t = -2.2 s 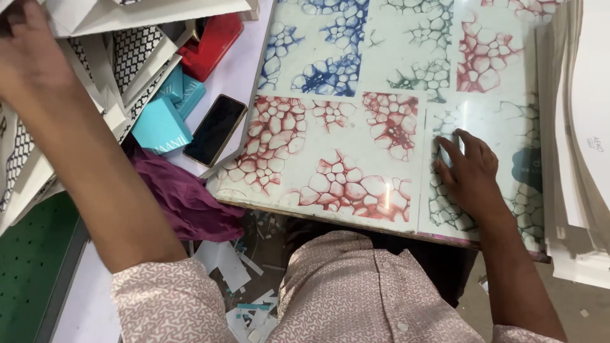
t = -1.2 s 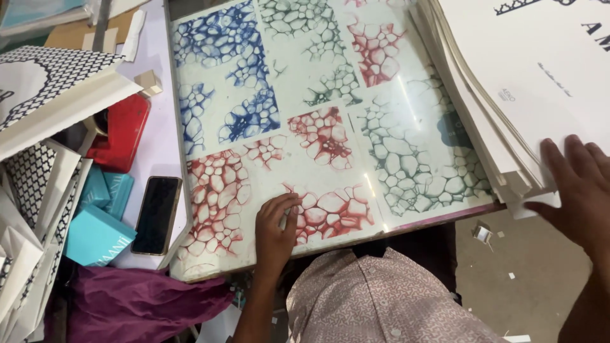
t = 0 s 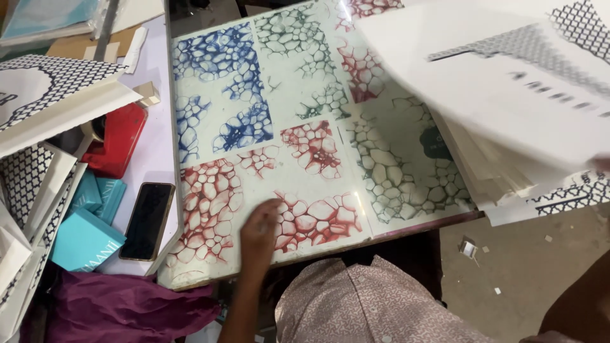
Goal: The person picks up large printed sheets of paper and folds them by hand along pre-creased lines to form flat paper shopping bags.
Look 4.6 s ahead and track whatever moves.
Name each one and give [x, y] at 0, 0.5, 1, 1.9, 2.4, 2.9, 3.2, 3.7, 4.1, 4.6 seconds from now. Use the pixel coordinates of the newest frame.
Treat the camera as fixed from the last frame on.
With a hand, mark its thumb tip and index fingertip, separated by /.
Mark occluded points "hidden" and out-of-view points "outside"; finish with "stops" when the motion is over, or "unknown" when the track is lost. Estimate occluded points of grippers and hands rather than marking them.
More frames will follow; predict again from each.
white AMBER paper bag with black lattice print: [475, 129] [385, 195] [387, 196] [320, 177] [292, 175] [313, 195] [317, 197] [325, 188] [315, 97] [324, 128]
left hand: [270, 211]/[276, 206] [290, 160]/[271, 134] [269, 126]/[265, 115] [189, 167]/[198, 144] [175, 155]/[178, 166] [244, 189]/[221, 188] [223, 200]/[187, 182] [282, 246]/[235, 192] [291, 233]/[290, 220] [344, 240]/[337, 227]

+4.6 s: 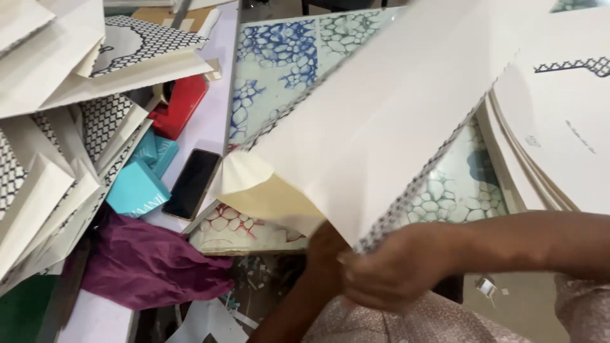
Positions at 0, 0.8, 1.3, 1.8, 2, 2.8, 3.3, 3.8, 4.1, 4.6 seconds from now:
white AMBER paper bag with black lattice print: [381, 124] [446, 106] [403, 109] [365, 124] [358, 114] [370, 152] [334, 156] [328, 149] [336, 148] [359, 137]
left hand: [368, 240]/[364, 226] [364, 238]/[343, 209] [361, 237]/[364, 213] [335, 210]/[333, 204] [349, 212]/[347, 208] [274, 210]/[280, 198] [227, 241]/[231, 211] [273, 204]/[249, 179] [276, 222]/[282, 197] [265, 232]/[248, 197]
right hand: [364, 314]/[389, 277] [342, 250]/[360, 242] [345, 256]/[362, 225] [360, 215]/[349, 178] [362, 200]/[360, 171] [462, 244]/[451, 236] [457, 239]/[451, 224] [397, 189]/[402, 161] [385, 214]/[377, 183] [474, 172]/[476, 160]

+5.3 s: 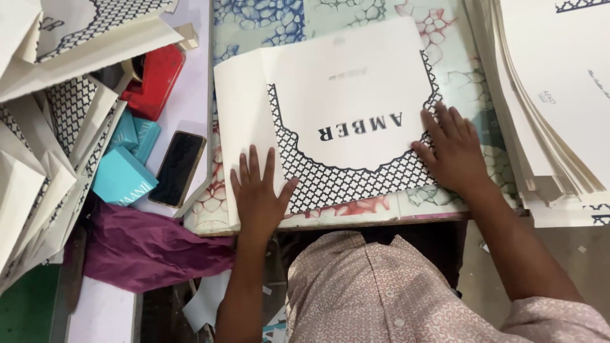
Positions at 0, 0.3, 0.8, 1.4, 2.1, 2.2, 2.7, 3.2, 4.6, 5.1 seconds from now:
white AMBER paper bag with black lattice print: [334, 119] [331, 115] [352, 107] [315, 120] [314, 121] [318, 121] [326, 120] [327, 124] [338, 136] [339, 148]
left hand: [295, 181]/[271, 151] [273, 166]/[240, 148] [235, 174]/[240, 170] [231, 169]/[237, 166] [237, 172]/[229, 158] [241, 172]/[232, 154] [250, 176]/[250, 171] [259, 178]/[255, 171] [314, 181]/[298, 142] [291, 103]/[269, 80]
right hand: [415, 144]/[429, 111] [417, 142]/[435, 107] [468, 116]/[460, 119] [419, 131]/[419, 131] [431, 215]/[433, 170] [442, 205]/[443, 176] [443, 196]/[449, 185] [472, 191]/[452, 168] [382, 172]/[401, 135] [370, 141]/[375, 102]

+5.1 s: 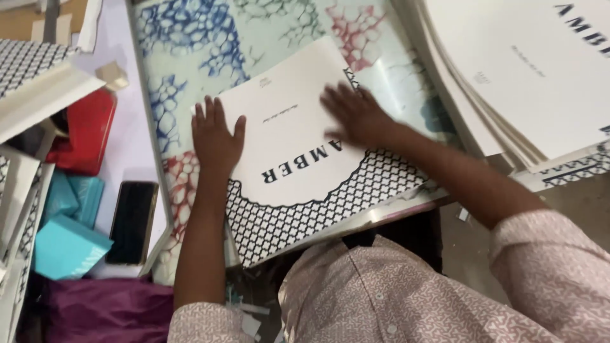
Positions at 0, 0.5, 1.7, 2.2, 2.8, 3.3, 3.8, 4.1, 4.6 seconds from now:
white AMBER paper bag with black lattice print: [300, 152] [295, 155] [295, 150] [296, 146] [298, 138] [300, 142] [302, 139] [299, 136] [302, 144]
left hand: [242, 119]/[214, 100] [249, 120]/[231, 98] [247, 115]/[229, 97] [242, 114]/[226, 98] [240, 111]/[226, 95] stops
right hand: [328, 138]/[324, 99] [302, 81]/[306, 49] [354, 160]/[351, 129] [409, 179]/[409, 138] [408, 166]/[396, 162] [396, 158]/[401, 133] [414, 182]/[416, 188] [406, 173]/[413, 169] [382, 201]/[398, 185]

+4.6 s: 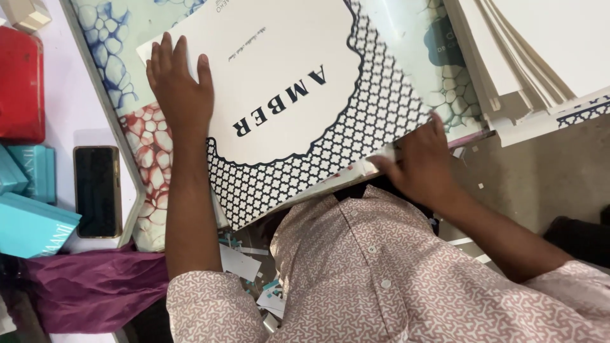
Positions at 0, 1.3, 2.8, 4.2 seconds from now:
white AMBER paper bag with black lattice print: [281, 95] [277, 98] [279, 96] [266, 78]
left hand: [201, 57]/[181, 38] [285, 144]/[255, 102] [278, 194]/[306, 173] [297, 111]/[242, 55]
right hand: [375, 154]/[393, 134] [338, 114]/[336, 73] [386, 32]/outside [356, 38]/[351, 12]

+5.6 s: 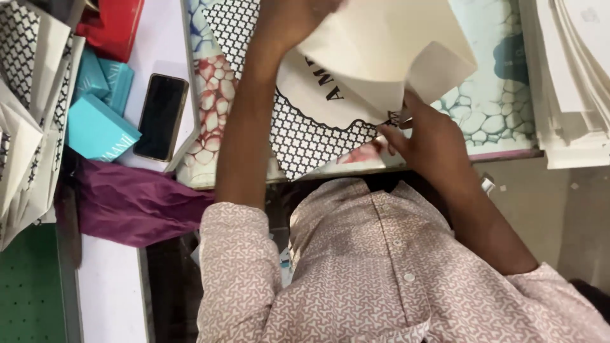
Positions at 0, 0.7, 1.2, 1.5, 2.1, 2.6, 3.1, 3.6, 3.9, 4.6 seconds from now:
white AMBER paper bag with black lattice print: [348, 67] [325, 72] [307, 64] [313, 65] [343, 57] [327, 36] [328, 37] [341, 41] [323, 62] [354, 144]
left hand: [336, 18]/outside [339, 57]/[330, 30] [403, 142]/[381, 105] [387, 161]/[391, 115] [378, 161]/[376, 152] [354, 94]/[346, 63] [365, 103]/[358, 63] [334, 89]/[343, 62] unknown
right hand: [382, 130]/[397, 101] [365, 158]/[380, 140] [369, 170]/[370, 152] [407, 172]/[409, 161] [414, 164]/[406, 138] [372, 95]/[377, 53] [368, 83]/[368, 53] [338, 91]/[351, 52] [325, 112]/[323, 76] [404, 40]/[377, 8]

